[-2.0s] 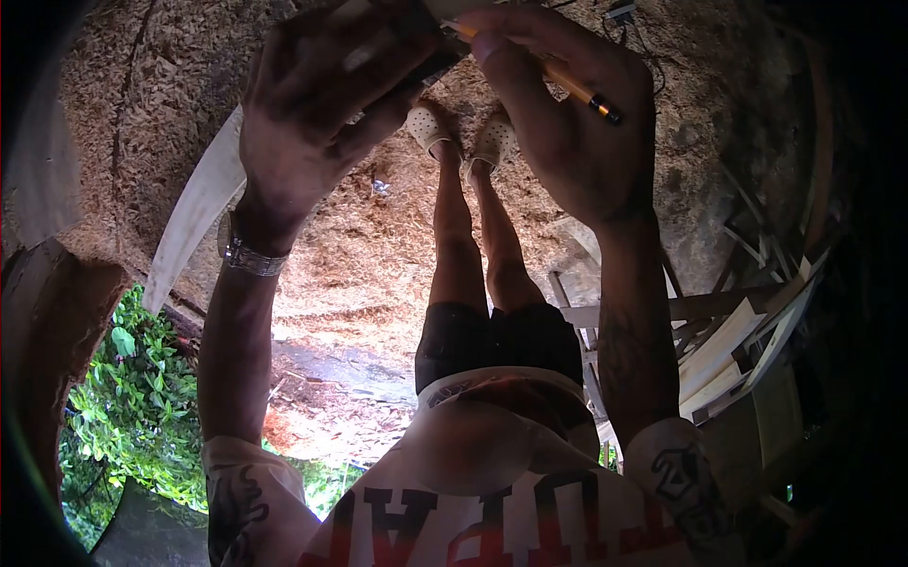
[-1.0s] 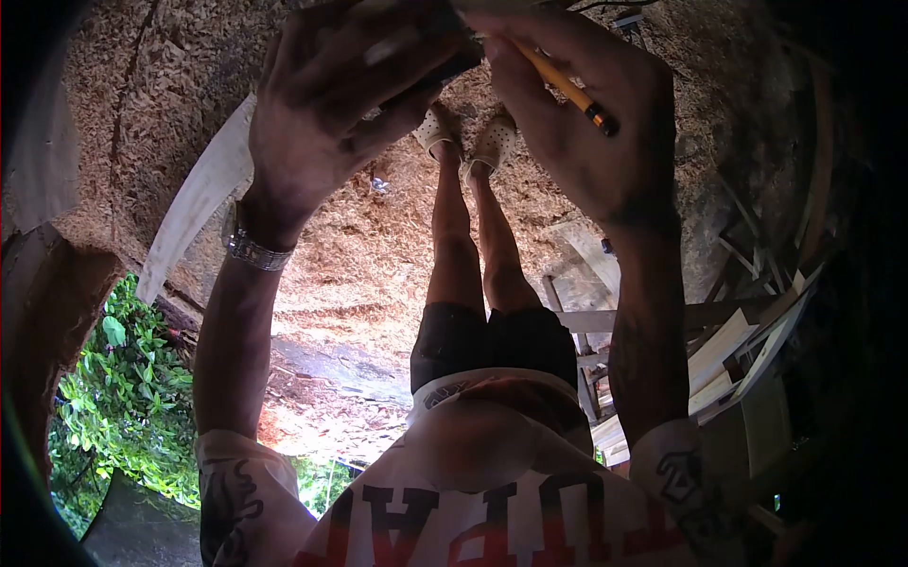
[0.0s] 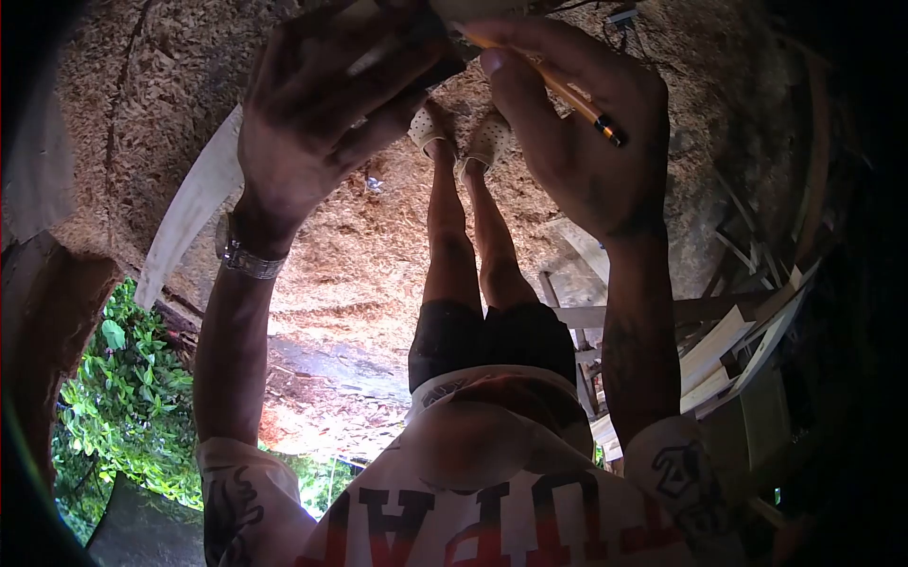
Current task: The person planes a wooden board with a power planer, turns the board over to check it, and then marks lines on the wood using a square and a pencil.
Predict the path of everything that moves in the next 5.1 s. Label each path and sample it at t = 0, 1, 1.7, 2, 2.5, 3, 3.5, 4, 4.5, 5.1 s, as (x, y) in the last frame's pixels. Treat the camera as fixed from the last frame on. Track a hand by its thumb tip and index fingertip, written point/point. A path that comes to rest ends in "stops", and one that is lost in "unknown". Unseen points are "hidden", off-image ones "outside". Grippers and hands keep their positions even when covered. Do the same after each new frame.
yellow pencil: (550, 79) (566, 102) (512, 12) (518, 45) (504, 25) (519, 43) (494, 13) (538, 122) hidden hidden
metal try square with black handle: (437, 40) (426, 35) (404, 8) (401, 2) outside outside outside outside (427, 25) (666, 184)
long pale wooden board: (223, 153) (223, 153) (223, 153) (223, 153) (223, 153) (223, 153) (223, 153) (223, 153) (223, 153) (295, 91)
left hand: (413, 90)/(438, 41) (399, 90)/(426, 44) (405, 91)/(429, 48) (403, 95)/(429, 50) (397, 94)/(422, 49) (394, 94)/(415, 49) (386, 95)/(378, 12) (388, 96)/(383, 21) (414, 104)/outside (296, 138)/(226, 117)
right hand: (506, 59)/(499, 25) (512, 72)/(496, 40) outside (454, 22)/outside (441, 13)/outside (457, 17)/outside outside (492, 116)/(493, 109) (469, 73)/(447, 94) (641, 266)/(626, 267)

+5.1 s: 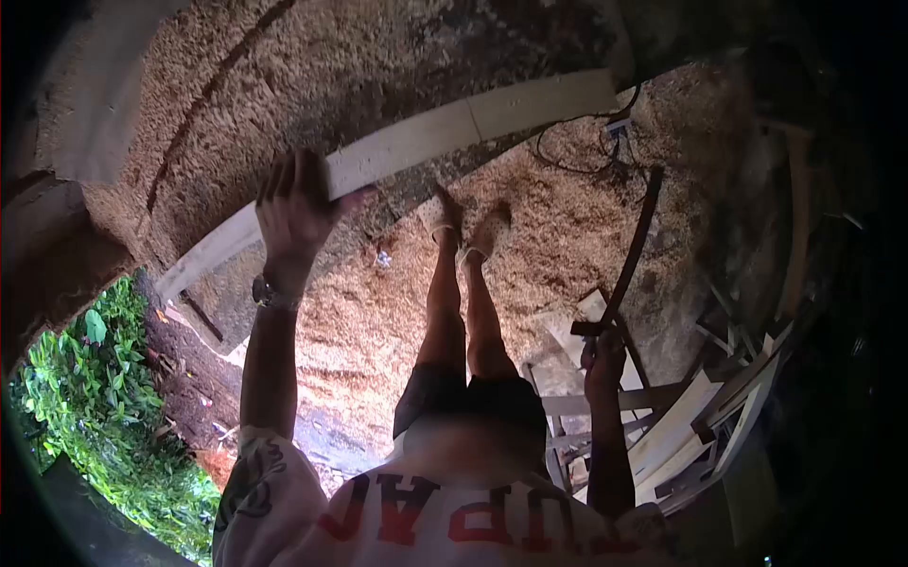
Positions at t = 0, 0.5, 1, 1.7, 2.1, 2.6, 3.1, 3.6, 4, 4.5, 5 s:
yellow pencil: hidden hidden hidden hidden (596, 286) (539, 270) (537, 192) (528, 108) (518, 134) stops
metal try square with black handle: (630, 262) (628, 260) (638, 231) (621, 179) (640, 162) (502, 190) (479, 137) (474, 121) (474, 119) stops
long pale wooden board: (376, 156) (177, 148) (319, 215) (330, 195) (354, 157) (376, 166) stops
left hand: (371, 188)/(323, 157) (172, 222)/(135, 138) (208, 264)/(182, 225) (324, 219)/(292, 169) (377, 170)/(374, 117) (456, 230)/(491, 209) (449, 99)/(449, 70) (452, 108)/(447, 74) stops
right hand: (607, 328)/(596, 332) (611, 328)/(602, 333) (618, 306)/(603, 305) (579, 277)/(563, 280) (568, 253)/(562, 249) (555, 230)/(534, 243) (486, 191)/(477, 208) (534, 113)/(521, 107) (493, 144)/(496, 100) (494, 150)/(490, 98) (501, 135)/(493, 103)

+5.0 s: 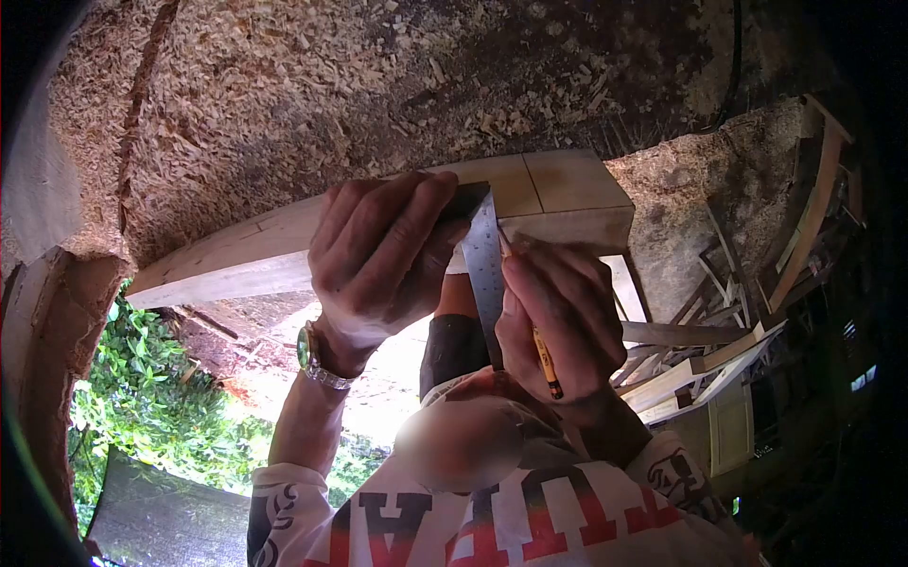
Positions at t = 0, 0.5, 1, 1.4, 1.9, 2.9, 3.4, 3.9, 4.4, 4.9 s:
yellow pencil: (532, 320) (529, 328) (541, 324) (559, 356) (566, 352) (629, 348) (635, 353) (654, 363) (670, 398) (692, 464)
metal try square with black handle: (484, 261) (483, 267) (483, 277) (484, 288) (487, 285) (656, 263) (657, 283) (689, 296) (500, 273) (375, 215)
long pale wooden board: (355, 230) (355, 230) (355, 230) (355, 230) (355, 230) (355, 230) (373, 196) (348, 175) (345, 166) (326, 183)
left hand: (455, 216)/(445, 178) (452, 216)/(442, 179) (447, 220)/(444, 181) (446, 224)/(442, 184) (455, 226)/(445, 186) (406, 240)/(330, 145) (315, 252)/(272, 189) (310, 274)/(308, 146) (279, 230)/(279, 160) (406, 358)/(404, 326)
right hand: (519, 290)/(515, 254) (519, 291)/(513, 256) (517, 286)/(525, 249) (530, 313)/(543, 274) (540, 316)/(557, 285) (623, 305)/(588, 320) (643, 316)/(601, 323) (665, 328)/(629, 329) (535, 319)/(552, 326) (721, 424)/(741, 367)

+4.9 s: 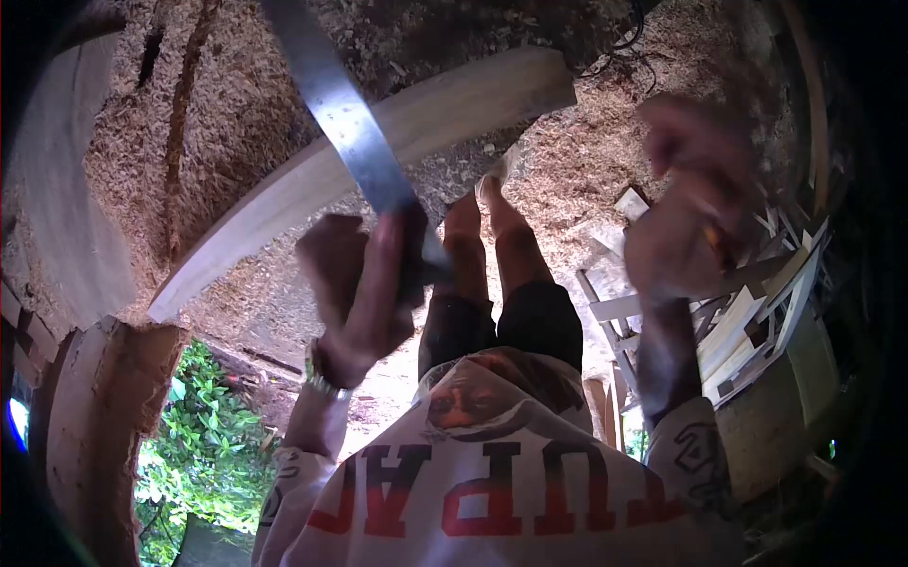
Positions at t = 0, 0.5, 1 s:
yellow pencil: (714, 238) (474, 178) (486, 257)
metal try square with black handle: (355, 135) (399, 167) (366, 205)
left hand: (415, 265)/(389, 203) (404, 200)/(397, 166) (360, 219)/(363, 180)
right hand: (706, 172)/(671, 102) (425, 189)/(418, 178) (478, 212)/(436, 215)

